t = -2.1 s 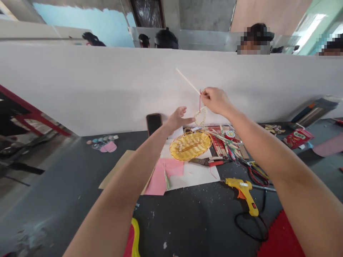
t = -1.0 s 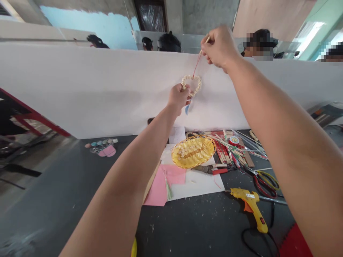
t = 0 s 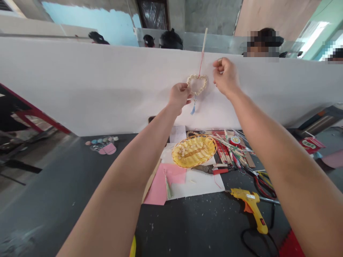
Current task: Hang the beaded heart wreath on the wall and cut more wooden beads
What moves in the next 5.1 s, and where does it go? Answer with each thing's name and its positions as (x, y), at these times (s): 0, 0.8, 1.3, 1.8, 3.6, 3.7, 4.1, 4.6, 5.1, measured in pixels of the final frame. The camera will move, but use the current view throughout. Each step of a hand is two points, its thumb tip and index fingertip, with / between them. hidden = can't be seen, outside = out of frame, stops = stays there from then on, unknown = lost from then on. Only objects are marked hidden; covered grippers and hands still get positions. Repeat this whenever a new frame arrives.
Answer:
right hand: (214, 69)/(212, 67) (209, 86)/(209, 84) (208, 85)/(208, 88) (208, 85)/(209, 88) unknown

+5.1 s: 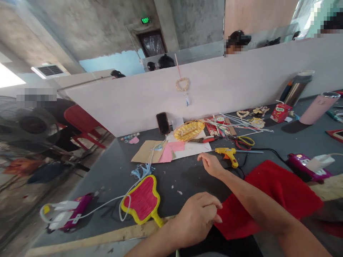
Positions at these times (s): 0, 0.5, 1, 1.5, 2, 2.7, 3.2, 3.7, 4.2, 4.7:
left hand: (219, 215)/(217, 224) (201, 188)/(209, 184) (193, 181)/(201, 177) (184, 118)/(183, 115) (180, 93)/(180, 92) (177, 88)/(179, 91) (178, 87)/(179, 91) (177, 87)/(178, 91) (177, 84)/(177, 89) (176, 84)/(177, 89)
right hand: (204, 159)/(198, 161) (204, 157)/(197, 159) (203, 157)/(197, 157) (195, 123)/(195, 120) (188, 88)/(188, 89) (185, 84)/(185, 89) (184, 83)/(186, 89) unknown

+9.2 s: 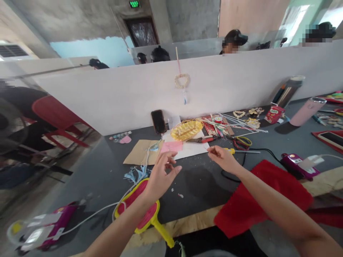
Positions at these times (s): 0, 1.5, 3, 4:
right hand: (210, 153)/(208, 151) (197, 96)/(198, 94) (185, 80)/(186, 82) (184, 81)/(186, 83)

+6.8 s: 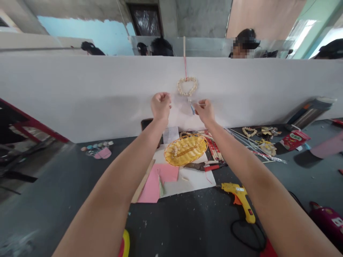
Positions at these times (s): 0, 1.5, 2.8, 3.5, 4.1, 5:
left hand: (170, 94)/(170, 96) outside unknown
right hand: (197, 107)/(199, 106) (257, 225)/(255, 221) (244, 226)/(238, 225) (235, 232)/(229, 230) (235, 232)/(231, 229) (269, 246)/(263, 234)

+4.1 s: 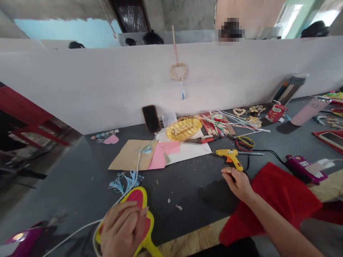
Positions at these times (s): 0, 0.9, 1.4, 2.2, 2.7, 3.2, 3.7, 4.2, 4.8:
small wooden bead wreath: hidden hidden hidden hidden hidden (183, 118) (183, 119) (181, 114) (173, 113)
left hand: (145, 208)/(145, 215) (195, 221)/(201, 201) (194, 220)/(201, 201) (189, 194)/(188, 178) (186, 174)/(187, 168) (173, 143)/(176, 136) (173, 145)/(176, 142) (175, 145)/(179, 143) unknown
right hand: (224, 174)/(221, 173) (249, 179)/(245, 174) (247, 189)/(248, 184) (195, 182)/(193, 169) (200, 136)/(197, 134) (187, 112)/(187, 112) (185, 120)/(187, 116) (184, 112)/(187, 112) (183, 110)/(184, 108)

